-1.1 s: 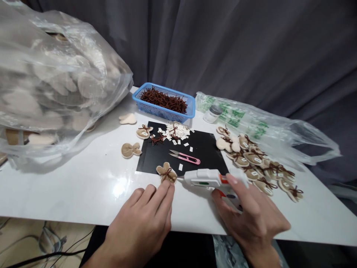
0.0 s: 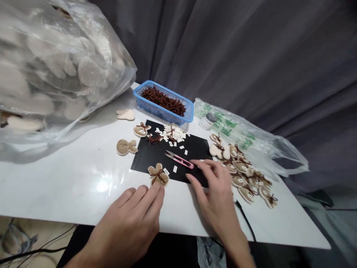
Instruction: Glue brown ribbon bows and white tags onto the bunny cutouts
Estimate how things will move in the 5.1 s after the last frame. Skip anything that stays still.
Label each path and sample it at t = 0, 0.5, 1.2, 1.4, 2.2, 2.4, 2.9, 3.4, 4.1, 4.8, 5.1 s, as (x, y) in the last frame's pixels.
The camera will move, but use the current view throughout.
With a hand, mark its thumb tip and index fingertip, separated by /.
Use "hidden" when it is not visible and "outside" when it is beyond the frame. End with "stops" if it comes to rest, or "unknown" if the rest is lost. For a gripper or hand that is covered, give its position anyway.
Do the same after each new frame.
small white tag: (166, 171) (168, 174) (170, 190) (166, 188) (166, 186) (165, 186) (164, 186) (163, 185) stops
right hand: (192, 172)/(191, 163) (170, 172)/(168, 173) (171, 184)/(174, 193) (168, 185)/(171, 193) (166, 182)/(169, 190) (166, 182)/(168, 189) (166, 180)/(168, 187) (168, 178)/(166, 182) (167, 180)/(165, 184) (165, 182)/(163, 183) (165, 182)/(163, 183)

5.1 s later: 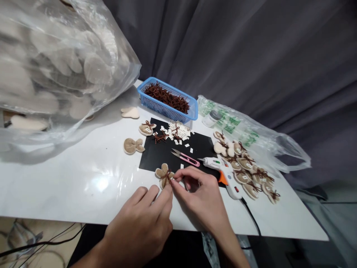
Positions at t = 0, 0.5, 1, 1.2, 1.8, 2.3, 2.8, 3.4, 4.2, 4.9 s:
brown bunny cutout with bow: (165, 176) (165, 176) (165, 176) (166, 176) (177, 169) (174, 176) (173, 175) (173, 174) (170, 177) (175, 178)
small white tag: (171, 181) (172, 181) (172, 181) (174, 180) (180, 176) (174, 187) hidden hidden hidden hidden
left hand: (164, 209)/(172, 191) (166, 208)/(172, 193) (164, 207)/(172, 190) (164, 207)/(172, 190) (175, 189)/(170, 172) (178, 181)/(165, 194) (176, 179)/(165, 189) (176, 179)/(165, 182) (177, 184)/(164, 188) (177, 183)/(166, 188)
right hand: (174, 179)/(172, 181) (174, 178)/(172, 184) (176, 175)/(175, 181) (175, 177)/(170, 168) (188, 179)/(186, 165) (181, 195)/(174, 172) (186, 194)/(176, 170) (188, 191)/(179, 169) (178, 195)/(176, 170) (178, 196)/(178, 170)

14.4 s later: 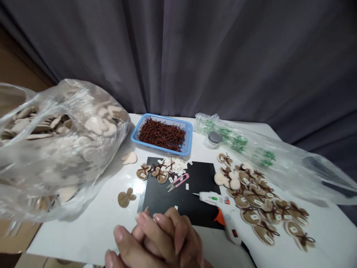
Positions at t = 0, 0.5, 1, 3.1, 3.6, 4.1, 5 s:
cream-backed brown bunny cutout: (130, 158) (130, 158) (130, 158) (131, 160) (134, 160) (118, 177) (118, 177)
plain brown bunny cutout: (126, 197) (126, 197) (126, 197) hidden hidden (159, 209) (166, 202)

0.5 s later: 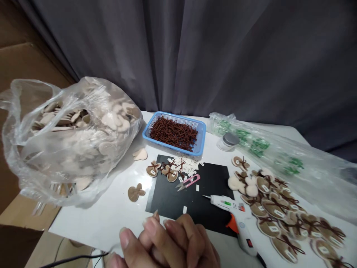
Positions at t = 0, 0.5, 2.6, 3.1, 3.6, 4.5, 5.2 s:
cream-backed brown bunny cutout: (141, 154) (141, 154) (140, 155) (144, 156) (128, 170) stops
plain brown bunny cutout: (136, 192) (136, 192) hidden hidden (166, 205) (173, 199) (173, 200)

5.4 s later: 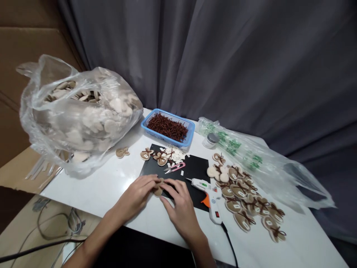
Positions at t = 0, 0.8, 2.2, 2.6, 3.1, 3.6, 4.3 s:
plain brown bunny cutout: (158, 187) (160, 184) (157, 178) (158, 179) (156, 178) (158, 180) (158, 175)
left hand: (152, 187)/(162, 188) (155, 194)/(161, 188) (155, 188)/(162, 179) (156, 186)/(162, 180) (156, 184)/(159, 180) stops
right hand: (165, 192)/(159, 184) (163, 192)/(156, 187) (161, 186)/(154, 185) (165, 184)/(160, 183) (162, 185)/(154, 176) (163, 185)/(160, 179) (162, 182)/(158, 181)

